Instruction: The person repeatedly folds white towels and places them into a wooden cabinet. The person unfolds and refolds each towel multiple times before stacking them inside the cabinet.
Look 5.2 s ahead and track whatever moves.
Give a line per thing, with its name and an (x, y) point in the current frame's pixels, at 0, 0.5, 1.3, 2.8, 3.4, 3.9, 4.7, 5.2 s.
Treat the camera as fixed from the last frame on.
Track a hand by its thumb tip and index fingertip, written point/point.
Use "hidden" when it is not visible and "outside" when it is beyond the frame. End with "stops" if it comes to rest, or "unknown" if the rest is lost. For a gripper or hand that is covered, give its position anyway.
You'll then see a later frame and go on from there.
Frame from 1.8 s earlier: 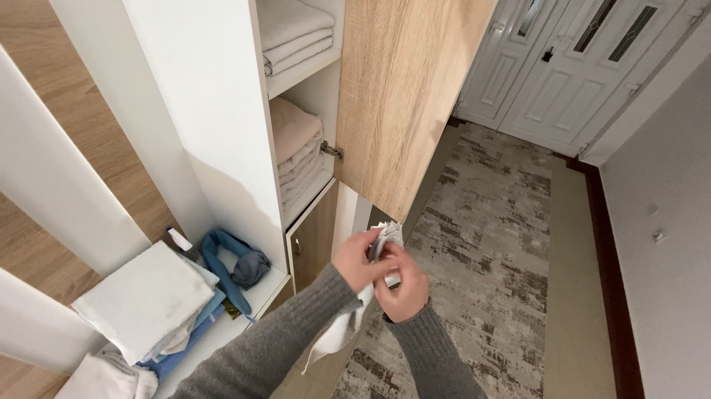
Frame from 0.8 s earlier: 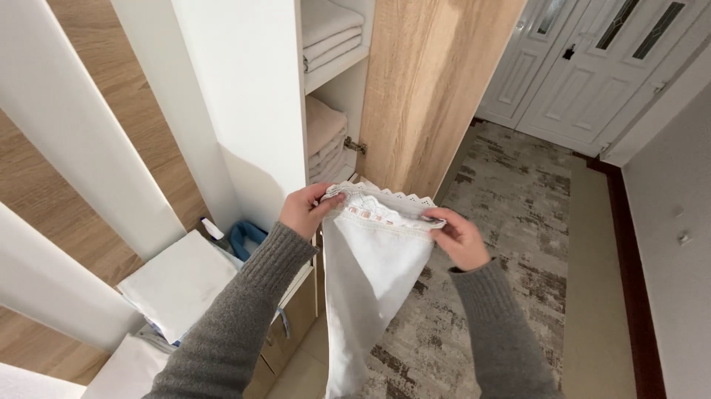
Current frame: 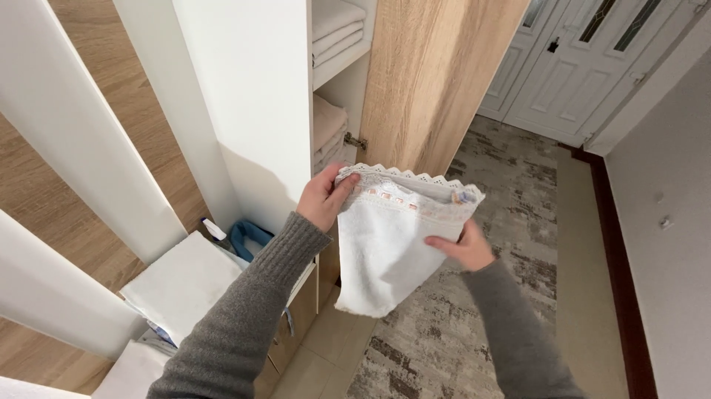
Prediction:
white lace-trimmed towel: (394, 238) (378, 251) (353, 244) (265, 260) (250, 279) (218, 278) (153, 125) (177, 308)
left hand: (355, 177)/(353, 175) (315, 161)/(335, 166) (321, 218)/(309, 214) (242, 262)/(239, 263) (207, 267)/(163, 219) (184, 253)/(159, 204) (64, 125)/(57, 88) (139, 349)/(141, 349)
right hand: (426, 235)/(443, 193) (430, 218)/(422, 218) (399, 229)/(406, 219) (311, 241)/(325, 215) (285, 248)/(288, 206) (275, 241)/(279, 223) (214, 146)/(228, 75) (207, 332)/(197, 322)

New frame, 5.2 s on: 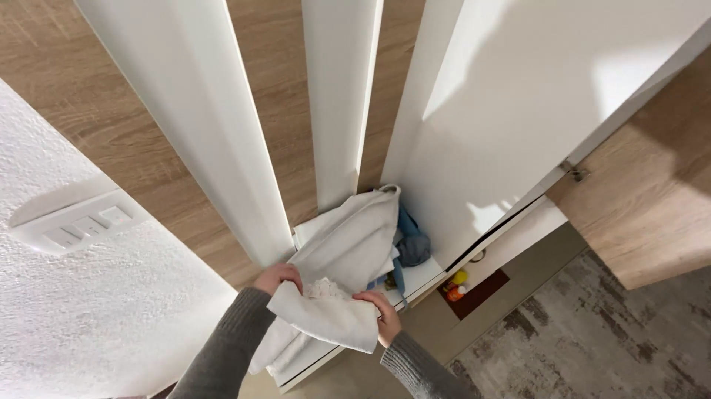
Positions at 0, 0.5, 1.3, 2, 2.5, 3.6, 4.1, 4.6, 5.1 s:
white lace-trimmed towel: (339, 272) (352, 260) (354, 251) (364, 242) (448, 189) (422, 206) (409, 189) (377, 244) (355, 267)
left hand: (299, 291)/(300, 291) (308, 287)/(314, 275) (319, 256)/(316, 234) (350, 251)/(349, 236) (424, 123)/(427, 100) (381, 198)/(367, 174) (364, 71)/(357, 80) (331, 202)/(334, 200) (312, 264)/(318, 276)
right hand: (359, 310)/(354, 297) (369, 305)/(367, 295) (372, 283)/(382, 278) (361, 310)/(390, 262) (481, 176)/(507, 141) (464, 200)/(464, 172) (465, 125)/(469, 116) (410, 289)/(404, 264) (383, 299)/(384, 286)

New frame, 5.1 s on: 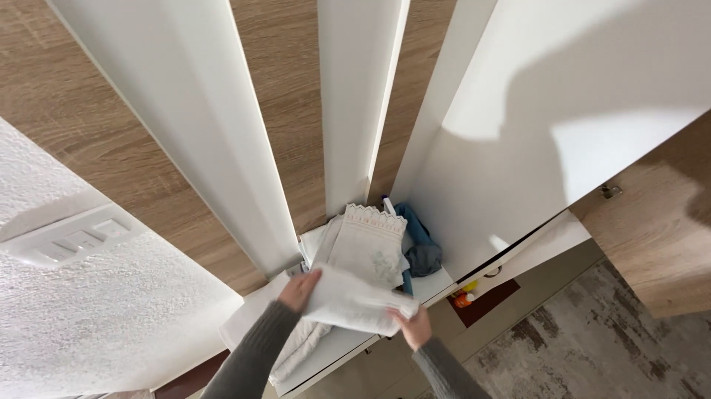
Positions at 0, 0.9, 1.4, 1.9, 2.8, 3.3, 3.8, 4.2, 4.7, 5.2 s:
white lace-trimmed towel: (361, 275) (359, 277) (355, 281) (356, 253) (364, 251) (367, 250) (362, 256) (362, 251) (414, 272) (700, 296)
left hand: (317, 271)/(322, 282) (316, 276)/(315, 284) (317, 287)/(313, 291) (328, 269)/(315, 258) (335, 236)/(324, 238) (357, 250)/(355, 228) (318, 255)/(320, 259) (326, 277)/(352, 298) (391, 282)/(385, 264) (663, 310)/(628, 248)
right hand: (389, 310)/(391, 296) (388, 293)/(388, 293) (369, 346)/(377, 302) (391, 250)/(400, 238) (403, 246)/(407, 249) (357, 246)/(356, 226) (425, 262)/(407, 281) (397, 253)/(393, 263) (460, 282)/(458, 271) outside

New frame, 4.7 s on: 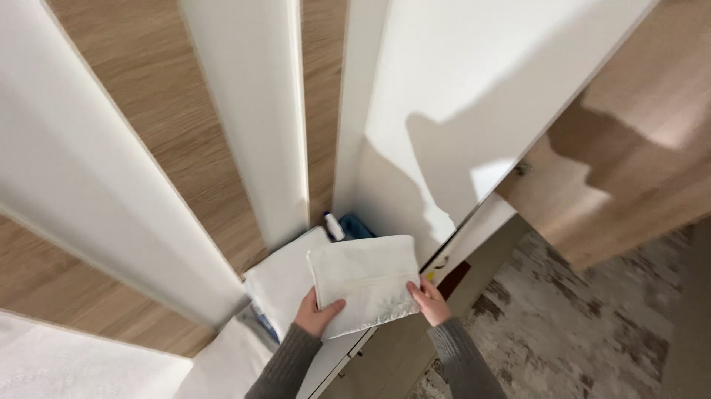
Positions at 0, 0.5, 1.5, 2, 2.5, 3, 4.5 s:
white lace-trimmed towel: (367, 283) (597, 250) outside outside outside outside hidden
left hand: (344, 300)/(336, 282) (573, 270)/(537, 221) outside (523, 68)/(528, 3) (543, 65)/(548, 25) (577, 13)/outside (301, 351)/(287, 340)
right hand: (411, 281)/(408, 270) (658, 260)/(678, 249) outside outside (618, 18)/outside outside (375, 329)/(375, 311)

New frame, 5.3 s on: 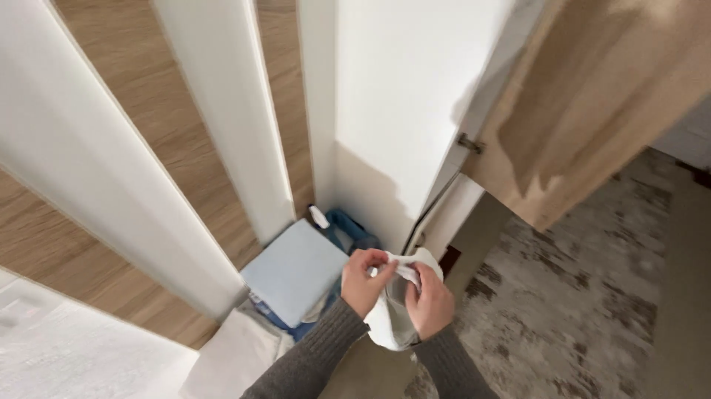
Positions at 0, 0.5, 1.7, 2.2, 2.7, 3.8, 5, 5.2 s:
plain white towel: (398, 301) (512, 291) (645, 347) (532, 354) outside (539, 370) (494, 378) (501, 352)
left hand: (394, 261)/(388, 262) (491, 293)/(488, 244) (547, 311)/(560, 300) (513, 293)/(488, 279) (482, 273)/(484, 286) (561, 340)/(556, 327) (519, 327)/(528, 319) (498, 301)/(501, 288)
right hand: (414, 279)/(414, 265) (545, 275)/(544, 258) outside (673, 390)/(670, 367) outside (565, 343)/(570, 337) (538, 372)/(535, 349) (577, 350)/(578, 334)

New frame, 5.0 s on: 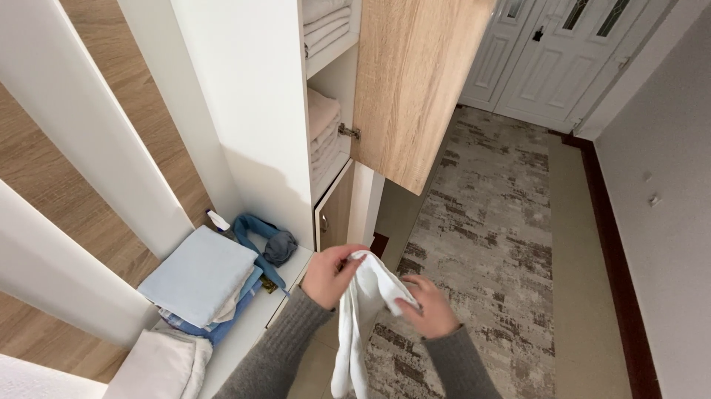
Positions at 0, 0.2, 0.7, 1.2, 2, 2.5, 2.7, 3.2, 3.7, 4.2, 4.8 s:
plain white towel: (361, 310) (366, 289) (374, 274) (381, 264) (362, 272) (342, 255) (318, 272) (337, 289) (313, 259) (308, 252) (317, 253)
left hand: (359, 257)/(368, 251) (343, 242)/(348, 232) (330, 229)/(338, 217) (357, 236)/(360, 224) (377, 222)/(374, 214) (321, 205)/(318, 213) (298, 190)/(292, 203) (297, 245)/(298, 239) (276, 229)/(268, 223) (286, 246)/(278, 213) (285, 221)/(258, 219)
right hand: (400, 299)/(400, 283) (427, 273)/(428, 261) (437, 241)/(436, 232) (436, 212)/(438, 215) (388, 291)/(378, 265) (386, 234)/(375, 230) (372, 251)/(349, 252) (376, 239)/(378, 230) (365, 227)/(370, 221) (375, 199)/(371, 193) (348, 218)/(351, 196)

